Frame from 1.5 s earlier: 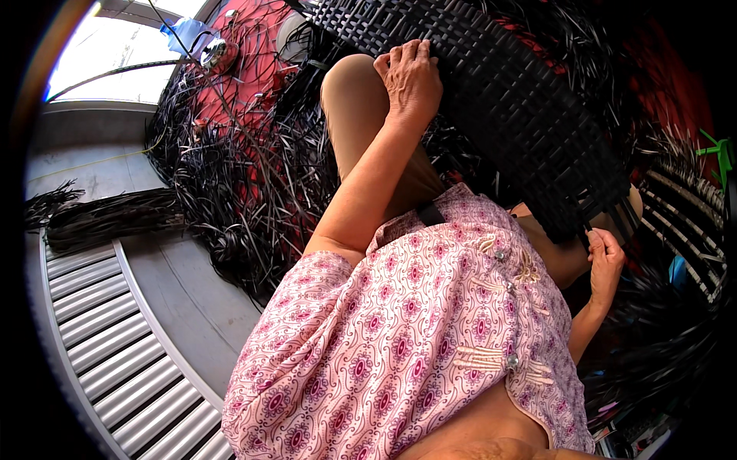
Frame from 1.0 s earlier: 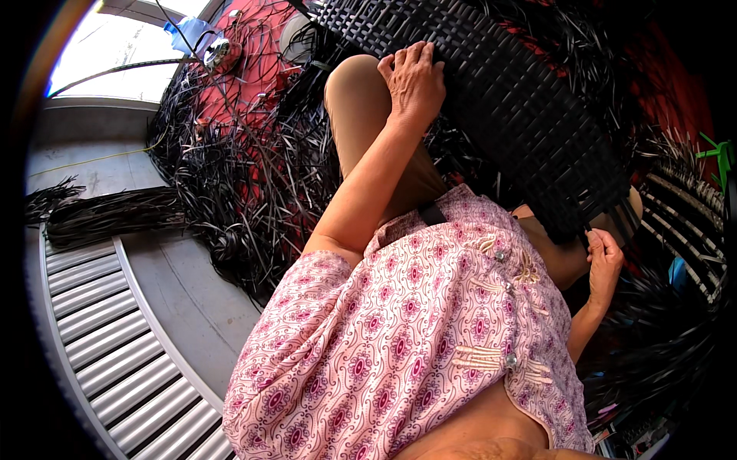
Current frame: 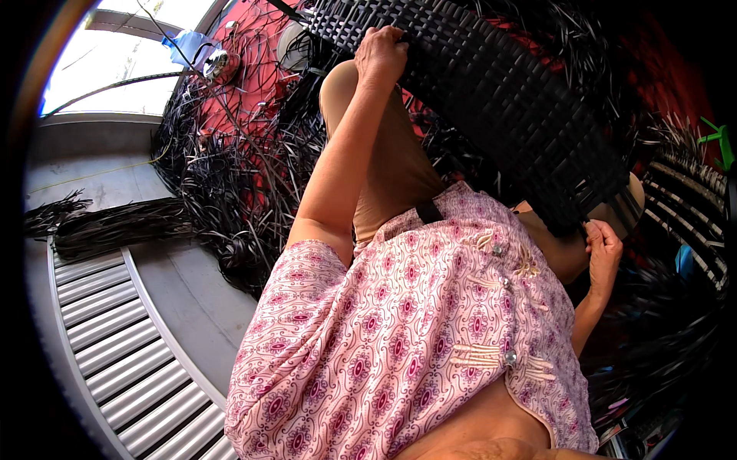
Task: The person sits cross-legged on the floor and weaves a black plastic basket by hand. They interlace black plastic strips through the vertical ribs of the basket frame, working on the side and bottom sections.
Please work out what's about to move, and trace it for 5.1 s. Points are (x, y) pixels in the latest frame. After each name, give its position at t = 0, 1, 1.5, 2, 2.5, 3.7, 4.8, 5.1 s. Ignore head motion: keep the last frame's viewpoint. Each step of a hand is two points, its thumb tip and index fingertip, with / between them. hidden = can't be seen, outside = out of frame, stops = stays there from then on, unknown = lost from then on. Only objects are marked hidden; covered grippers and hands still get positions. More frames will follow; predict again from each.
long black plastic strip: (286, 9) outside outside outside outside outside outside (290, 1)
left hand: (405, 44)/(396, 34) (397, 41)/(397, 31) (396, 41)/(395, 31) (396, 35)/(395, 26) (406, 40)/(400, 31) (384, 27)/(382, 28) stops

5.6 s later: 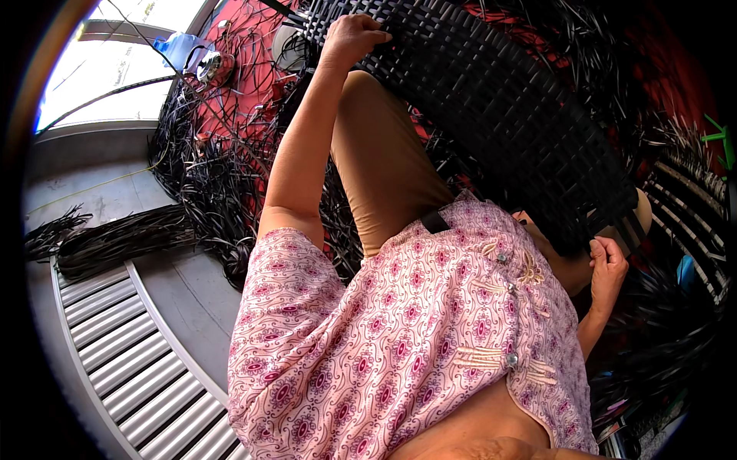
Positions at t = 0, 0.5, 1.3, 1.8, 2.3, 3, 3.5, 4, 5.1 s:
left hand: (389, 38)/(376, 31) (386, 35)/(372, 28) (363, 26)/(357, 23) (363, 27)/(356, 22) (367, 26)/(359, 25) (360, 23)/(358, 24) (358, 26)/(355, 24) (344, 16)/(341, 17) (342, 17)/(341, 16)

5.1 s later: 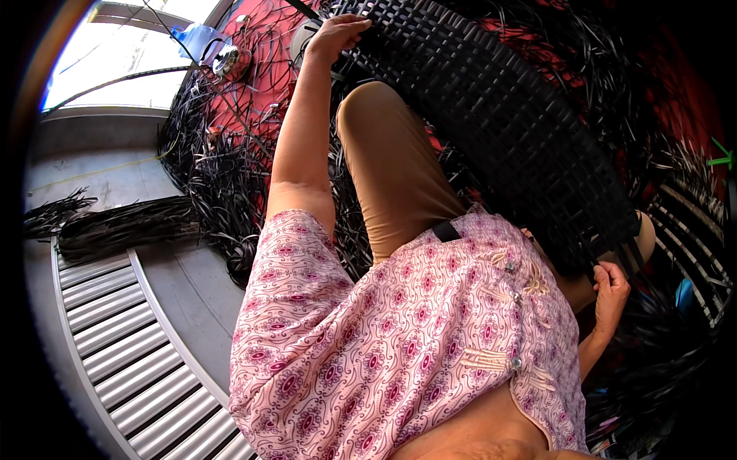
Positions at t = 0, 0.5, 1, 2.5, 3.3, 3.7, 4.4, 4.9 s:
black woven basket panel: (507, 113) (504, 113) (500, 110) (495, 108) (495, 108) (494, 109) (492, 108) (488, 108)
long black plastic strip: (303, 8) (301, 8) (302, 9) (296, 8) (295, 5) (295, 7) (290, 9) (591, 260)
left hand: (368, 23)/(367, 22) (351, 17)/(352, 17) (350, 18)/(347, 14) (337, 12)/(333, 12) (334, 15)/(331, 12) (337, 15)/(330, 10) (338, 18)/(330, 17) (328, 16)/(327, 13)

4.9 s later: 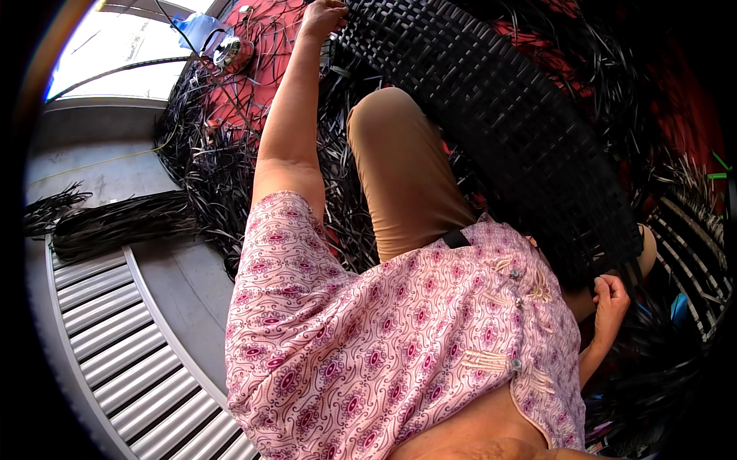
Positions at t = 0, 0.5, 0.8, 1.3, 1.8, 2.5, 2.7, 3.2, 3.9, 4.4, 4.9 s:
black woven basket panel: (509, 120) (510, 117) (508, 120) (521, 144) (531, 144) (545, 150) (540, 147) (550, 144) (553, 146) (546, 141) (541, 129)
long black plastic strip: (594, 274) outside outside outside outside outside outside outside stops
left hand: (345, 9)/(344, 6) (348, 4)/(346, 7) (340, 3)/(340, 6) outside outside outside (449, 19)/(452, 13) (574, 243)/(595, 240) (561, 239)/(583, 225) (559, 235)/(583, 210) (555, 212)/(564, 179)
right hand: (600, 279)/(599, 281) (600, 280)/(600, 282) (601, 283)/(601, 284) (601, 284)/(599, 285) (622, 287)/(605, 286) (607, 287)/(609, 280) (602, 287)/(601, 280) (625, 260)/(624, 258) (575, 251)/(592, 242) (573, 235)/(595, 220) (571, 229)/(594, 216)

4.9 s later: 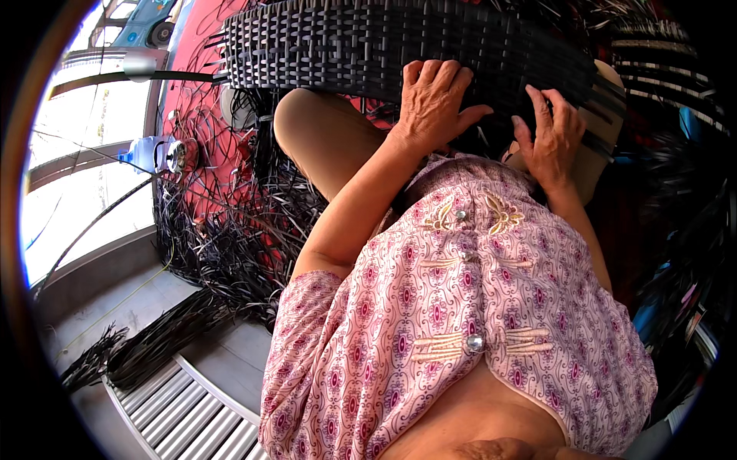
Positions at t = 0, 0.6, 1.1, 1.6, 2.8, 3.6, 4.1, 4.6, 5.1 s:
black woven basket panel: (415, 48) (411, 45) (407, 50) (402, 48) (394, 50) (394, 50) (390, 47) (383, 43) (380, 42)
left hand: (489, 111)/(470, 74) (474, 101)/(458, 66) (469, 106)/(450, 61) (426, 85)/(402, 58) (377, 72)/(353, 53) (377, 73)/(353, 51) (366, 76)/(337, 48) (342, 61)/(315, 48) (317, 61)/(297, 50)

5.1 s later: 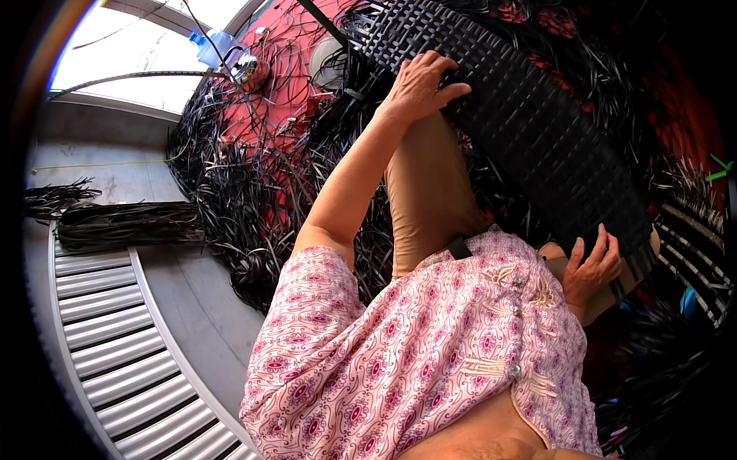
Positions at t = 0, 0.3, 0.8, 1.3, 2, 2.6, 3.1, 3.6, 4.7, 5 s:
black woven basket panel: (524, 115) (518, 115) (517, 112) (515, 116) (514, 117) (512, 120) (511, 121) (516, 125) (579, 160) (570, 153)
left hand: (466, 90)/(451, 67) (451, 78)/(440, 55) (423, 57)/(411, 41) (417, 59)/(404, 42) (412, 54)/(396, 35) (391, 39)/(382, 30) (390, 32)/(385, 22) (382, 48)/(397, 38) (528, 151)/(539, 131) (529, 155)/(535, 124)

